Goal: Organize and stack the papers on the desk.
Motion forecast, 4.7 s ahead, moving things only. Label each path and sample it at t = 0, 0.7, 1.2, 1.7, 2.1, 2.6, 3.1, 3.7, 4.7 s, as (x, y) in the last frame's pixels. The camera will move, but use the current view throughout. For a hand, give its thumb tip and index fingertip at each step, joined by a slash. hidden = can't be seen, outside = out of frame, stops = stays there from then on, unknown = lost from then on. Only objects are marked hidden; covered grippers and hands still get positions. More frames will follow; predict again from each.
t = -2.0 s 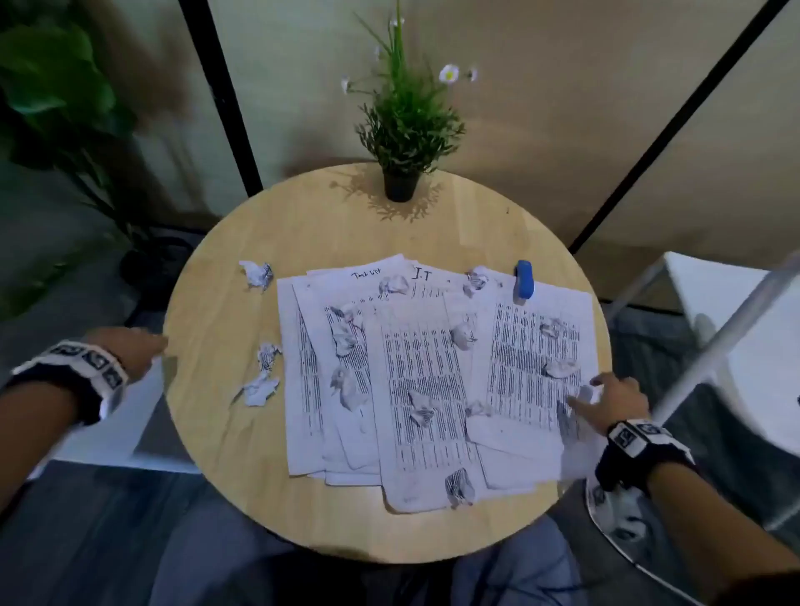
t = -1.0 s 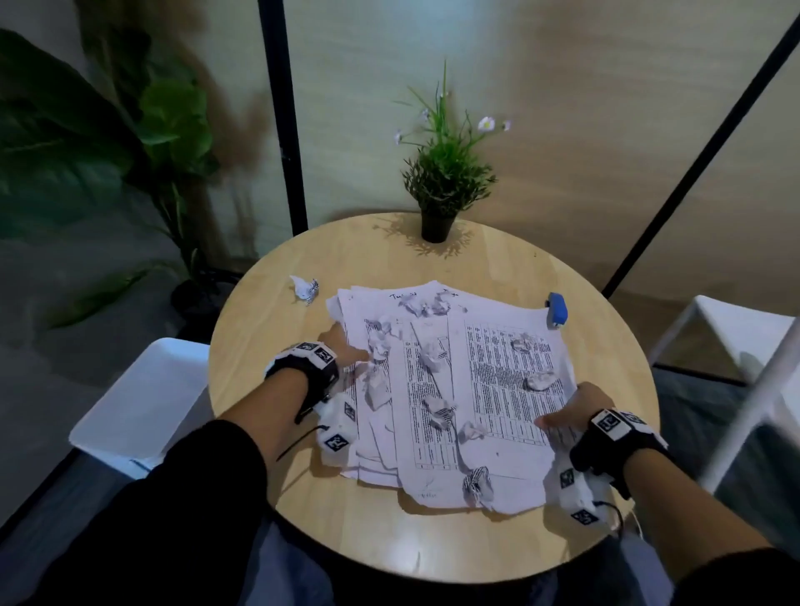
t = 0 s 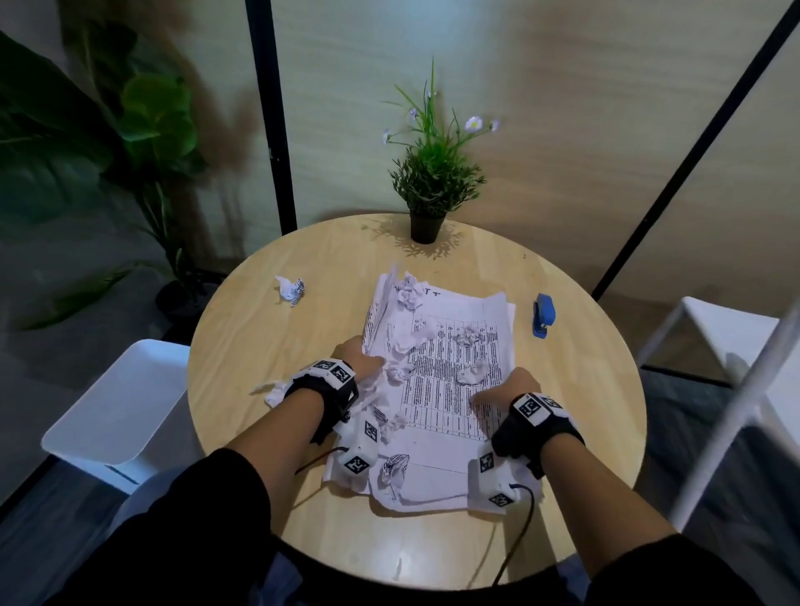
stack of printed papers: (438, 387) (429, 358) (429, 328) (431, 277) (442, 220) (449, 210) (457, 197) (465, 250) (459, 273)
left hand: (381, 358)/(364, 344) (385, 345)/(362, 316) (377, 312)/(363, 289) (379, 288)/(357, 256) (376, 259)/(368, 229) unknown
right hand: (471, 398)/(504, 392) (478, 371)/(499, 360) (484, 352)/(483, 336) (469, 314)/(483, 298) (482, 279)/(497, 268) unknown

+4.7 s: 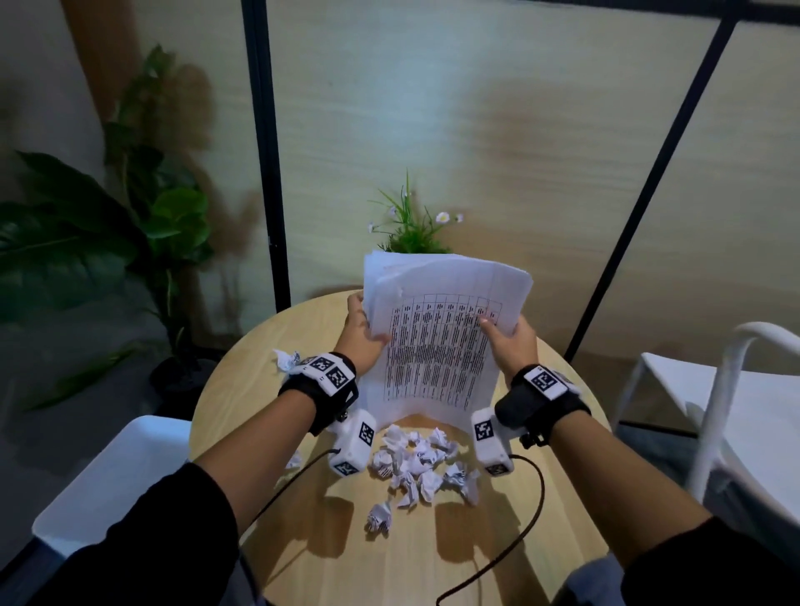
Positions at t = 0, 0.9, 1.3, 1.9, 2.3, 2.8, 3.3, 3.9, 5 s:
stack of printed papers: (438, 340) (434, 339) (434, 345) (423, 341) (421, 349) (420, 338) (423, 328) (424, 350) (419, 324)
left hand: (388, 333)/(372, 299) (383, 317)/(376, 296) (376, 330)/(372, 300) (386, 296)/(373, 276) (391, 298)/(379, 276) (391, 290)/(381, 279) (373, 293)/(374, 275) (365, 339)/(363, 327) (373, 362)/(350, 338)
right hand: (478, 314)/(486, 307) (466, 327)/(484, 311) (465, 343)/(483, 323) (472, 261)/(515, 192) (386, 299)/(381, 234) (424, 292)/(419, 226) (455, 295)/(468, 285) (461, 331)/(467, 337) (441, 367)/(452, 359)

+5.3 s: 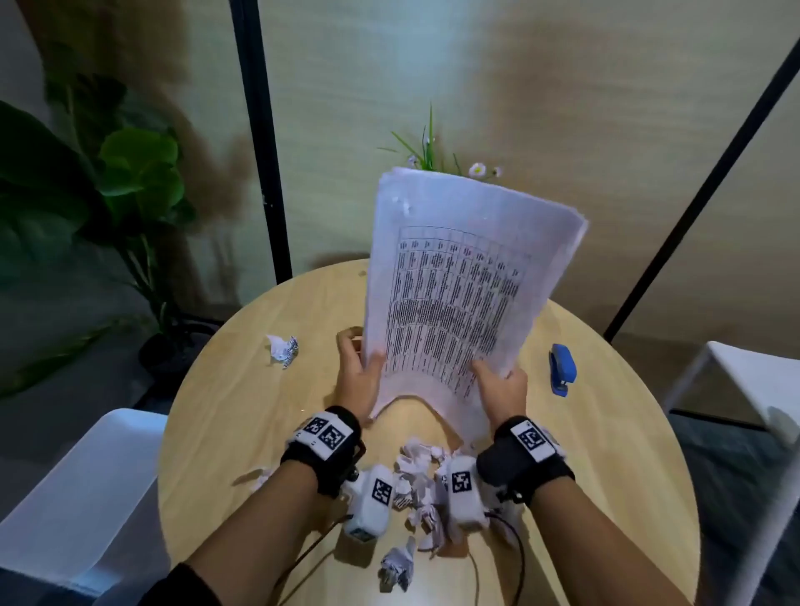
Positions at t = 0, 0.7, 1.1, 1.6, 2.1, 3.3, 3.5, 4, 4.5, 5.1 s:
stack of printed papers: (456, 297) (457, 308) (460, 320) (440, 331) (447, 333) (445, 339) (439, 350) (422, 363) (443, 340) (448, 349)
left hand: (387, 347)/(371, 336) (393, 353)/(383, 339) (396, 375)/(392, 349) (409, 314)/(396, 297) (406, 272)/(394, 253) (406, 280)/(394, 252) (401, 302)/(389, 279) (370, 286)/(378, 255) (404, 281)/(372, 247) (369, 305)/(364, 268)
right hand: (471, 365)/(476, 375) (463, 357)/(474, 345) (460, 371)/(469, 348) (476, 342)/(483, 315) (504, 305)/(520, 281) (500, 309)/(516, 283) (494, 312)/(531, 276) (356, 304)/(334, 210) (507, 300)/(517, 277) (510, 328)/(522, 306)

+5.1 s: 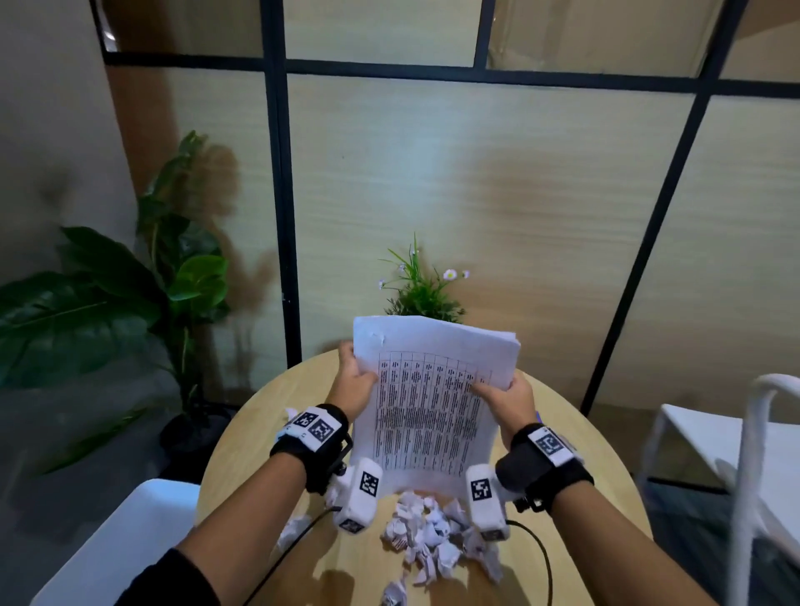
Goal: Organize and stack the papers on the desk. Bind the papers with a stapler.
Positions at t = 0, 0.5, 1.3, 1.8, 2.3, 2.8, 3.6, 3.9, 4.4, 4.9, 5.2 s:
stack of printed papers: (428, 404) (428, 394) (427, 400) (428, 394) (429, 383) (427, 387) (428, 411) (428, 397) (439, 389) (438, 383) (434, 394)
blue stapler: (533, 422) (533, 422) (533, 422) (528, 426) (529, 424) (528, 418) (446, 313) (437, 310) (415, 299) (420, 290) (410, 305)
left hand: (371, 373)/(367, 347) (368, 386)/(368, 365) (371, 385)/(370, 365) (374, 335)/(370, 333) (375, 335)/(381, 316) (373, 338)/(383, 324) (377, 338)/(385, 324) (393, 344)/(396, 328) (412, 421)/(373, 415) (387, 469)/(385, 454) (387, 471)/(381, 450)
right hand: (471, 387)/(477, 370) (468, 389)/(472, 375) (465, 402)/(470, 386) (525, 425)/(532, 413) (522, 426)/(547, 433) (524, 423)/(531, 428) (439, 326)/(441, 311) (441, 327)/(437, 308) (425, 314)/(418, 293) (431, 308)/(423, 289) (426, 318)/(416, 302)

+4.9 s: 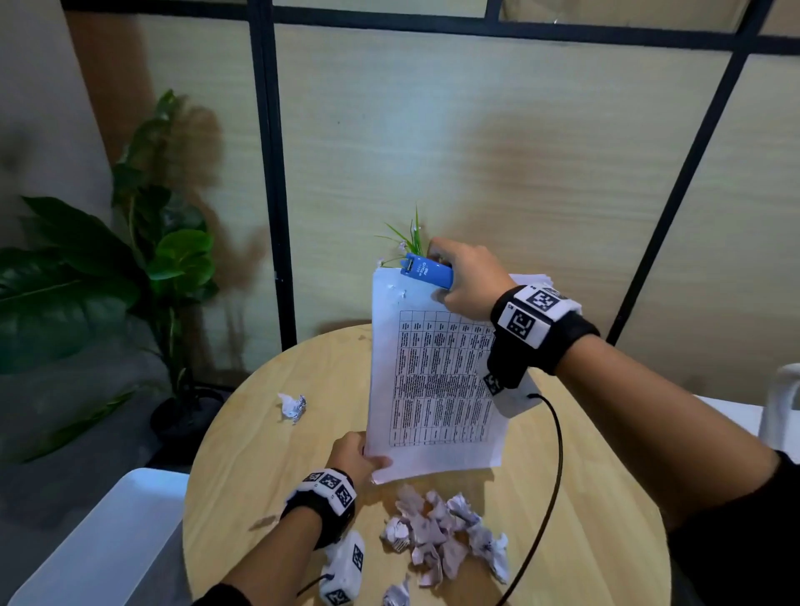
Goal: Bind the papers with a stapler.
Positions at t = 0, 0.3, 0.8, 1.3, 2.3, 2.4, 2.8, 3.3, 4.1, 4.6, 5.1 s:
stack of printed papers: (444, 372) (440, 385) (424, 402) (430, 402) (428, 392) (433, 385) (431, 402) (423, 406) (415, 406) stops
blue stapler: (428, 271) (417, 289) (455, 293) (545, 362) (528, 382) (531, 372) (537, 382) (544, 266) (384, 285) (378, 282) (357, 297)
left hand: (387, 462)/(385, 445) (387, 465)/(382, 441) (390, 352)/(382, 338) (387, 350)/(383, 328) (368, 369)/(367, 356) (369, 360)/(368, 347) (369, 333)/(369, 328) (370, 325)/(357, 342) (384, 336)/(380, 330) (380, 334)/(385, 332) (375, 347)/(384, 329)
right hand: (438, 291)/(430, 270) (433, 303)/(422, 284) (432, 323)/(450, 291) (485, 384)/(504, 357) (470, 398)/(493, 374) (475, 391)/(496, 365) (482, 397)/(507, 373) (527, 248)/(513, 248) (369, 285)/(392, 286) (363, 284)/(384, 289) (355, 314)/(376, 310)

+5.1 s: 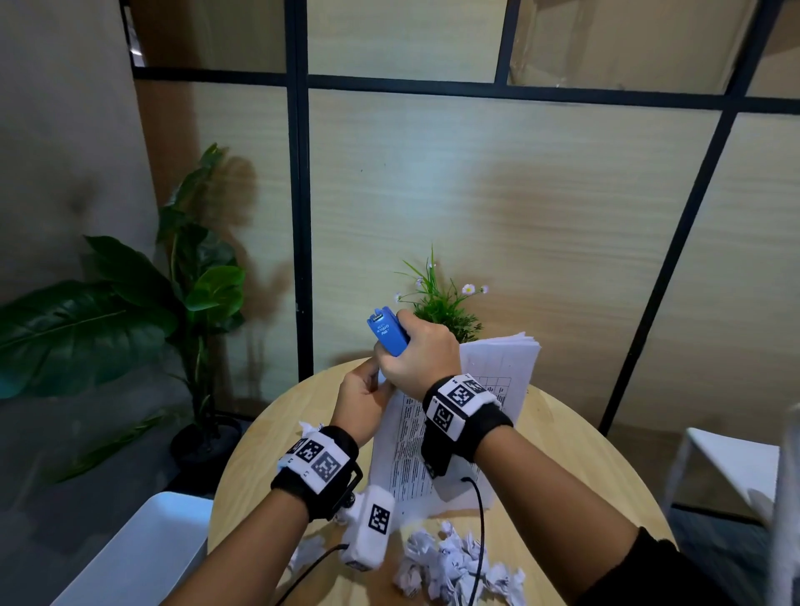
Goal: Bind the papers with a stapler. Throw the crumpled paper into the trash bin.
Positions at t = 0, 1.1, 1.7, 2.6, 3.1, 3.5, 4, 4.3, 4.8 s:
stack of printed papers: (431, 429) (437, 433) (460, 417) (452, 417) (450, 407) (484, 365) (489, 374) (491, 393) (519, 409)
blue stapler: (389, 331) (500, 330) (356, 548) stops
left hand: (396, 377)/(406, 360) (403, 363)/(409, 359) (428, 369)/(416, 356) (396, 349)/(404, 335) (391, 312)/(401, 307) (417, 371)/(418, 363) (439, 419)/(432, 401) (437, 428)/(438, 396) (469, 420)/(469, 405)
right hand: (381, 345)/(400, 342) (531, 266)/(499, 300) (457, 450)/(459, 473) (474, 440)/(497, 411) (480, 467)/(487, 482) (507, 436)/(511, 441) (520, 418)/(522, 419) (527, 430)/(530, 434) (556, 447)/(559, 450)

